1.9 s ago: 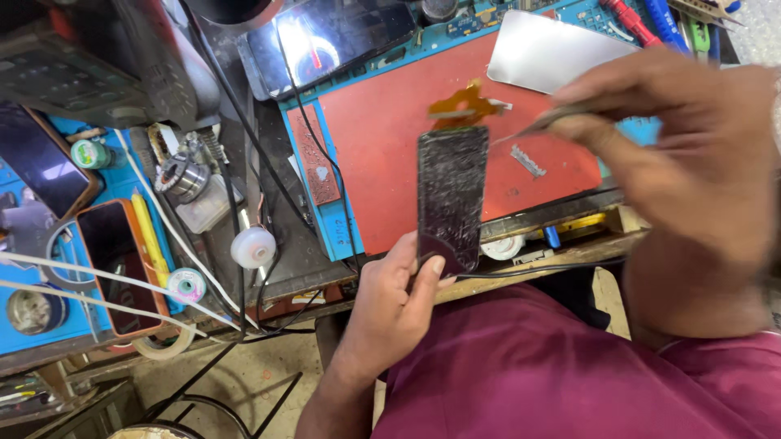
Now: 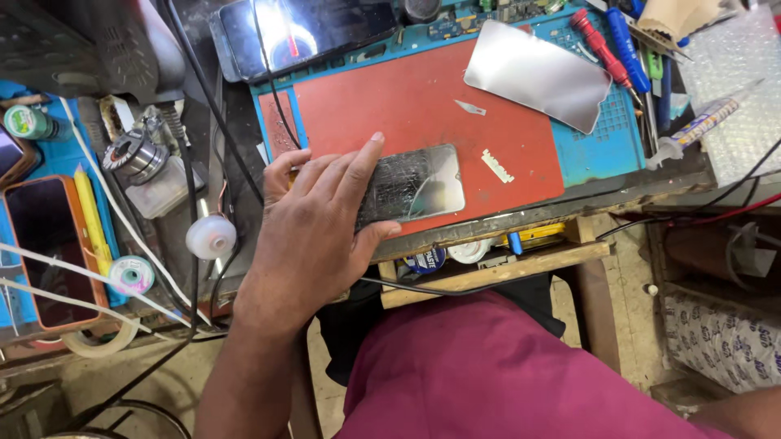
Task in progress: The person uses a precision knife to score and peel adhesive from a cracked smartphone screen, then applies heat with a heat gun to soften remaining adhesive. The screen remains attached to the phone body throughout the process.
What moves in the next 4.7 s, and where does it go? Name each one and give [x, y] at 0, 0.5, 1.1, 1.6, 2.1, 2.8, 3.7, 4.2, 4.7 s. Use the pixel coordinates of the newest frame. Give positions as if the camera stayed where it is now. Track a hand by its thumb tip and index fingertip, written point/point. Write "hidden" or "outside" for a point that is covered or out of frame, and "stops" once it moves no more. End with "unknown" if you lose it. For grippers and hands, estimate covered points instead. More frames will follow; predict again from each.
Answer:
cracked phone screen with orange flex cable: [388, 189] [378, 172] stops
blue heat gun: hidden outside outside outside outside [658, 74] [492, 162] [496, 141] [661, 93]
red and black probe leads: [722, 211] [722, 211] [685, 195] [768, 223] [765, 179] hidden hidden hidden hidden
left hand: [399, 228]/[371, 134] [502, 310]/[501, 261] [657, 252]/[627, 194] [748, 213]/[731, 222] outside/[685, 402] [384, 252]/[350, 224] [317, 210]/[267, 178] [307, 207]/[275, 181] [284, 219]/[274, 206]

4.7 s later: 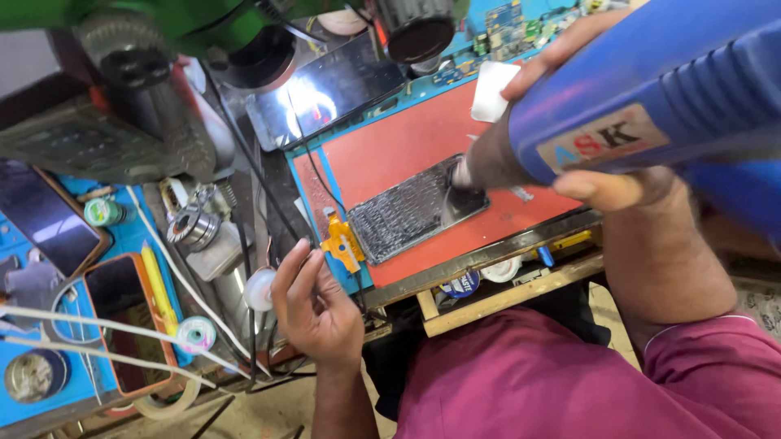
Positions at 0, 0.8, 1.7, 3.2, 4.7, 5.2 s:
blue heat gun: [659, 104] [671, 104] [646, 175] [521, 180] [618, 105] [633, 86]
left hand: [323, 264]/[313, 254] [316, 299]/[309, 299] [323, 291]/[308, 293] [309, 327]/[336, 291] [319, 311]/[320, 276] [325, 303]/[322, 274]
right hand: [551, 168]/[578, 39] [568, 173]/[591, 46] [501, 251]/[589, 44] [427, 280]/[414, 136] [476, 194]/[491, 73] [486, 171]/[527, 48]

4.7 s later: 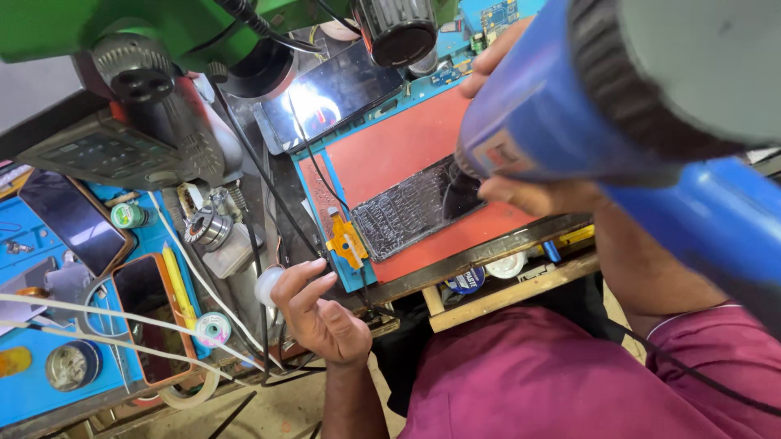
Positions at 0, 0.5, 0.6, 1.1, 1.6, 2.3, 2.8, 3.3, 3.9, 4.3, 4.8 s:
blue heat gun: [610, 98] [623, 78] [614, 83] [619, 95] [665, 103] [646, 109] [594, 119] [611, 144] [566, 148] [580, 124] [673, 85]
left hand: [327, 306]/[329, 274] [332, 299]/[330, 271] [331, 299]/[330, 270] [338, 287]/[329, 270] [339, 272]/[326, 269] [329, 271]/[326, 273] [351, 270]/[342, 267] [349, 274]/[342, 266] [342, 288]/[342, 263] [341, 289]/[342, 263] [334, 286]/[332, 269]
right hand: [475, 190]/[483, 72] [482, 167]/[516, 46] [485, 170]/[510, 53] [495, 182]/[520, 63] [540, 204]/[530, 71] [520, 207]/[507, 66] [539, 199]/[535, 83] [515, 244]/[540, 72] [477, 234]/[526, 56] [485, 209]/[545, 40] [605, 146]/[626, 26]

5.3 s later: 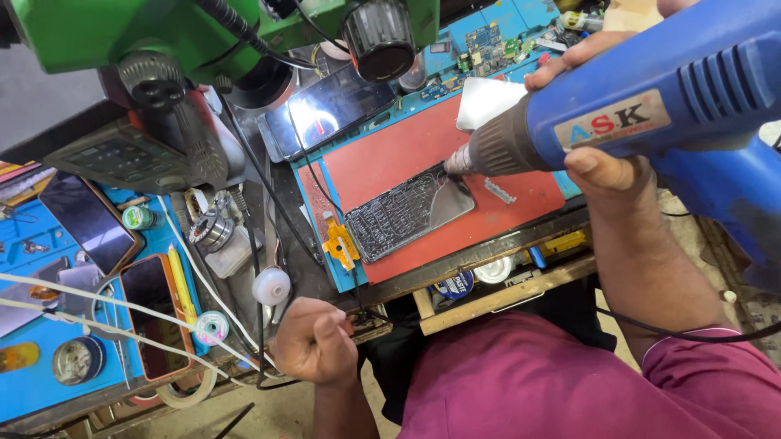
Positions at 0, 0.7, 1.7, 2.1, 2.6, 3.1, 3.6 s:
cracked phone screen with orange flex cable: [408, 213] [408, 213] [408, 213] [408, 213] [414, 206] [422, 210] [436, 218]
metal precision knife: hidden hidden [583, 202] [583, 202] [580, 225] [502, 188] hidden
blue heat gun: [647, 98] [540, 300] hidden hidden hidden hidden hidden
left hand: [326, 309]/[332, 313] [511, 343]/[508, 317] [422, 232]/[389, 171] [409, 239]/[374, 174] [415, 240]/[378, 175] [426, 245]/[394, 178] [442, 257]/[405, 213]
right hand: [568, 162]/[606, 45] [524, 290]/[557, 272] outside unknown

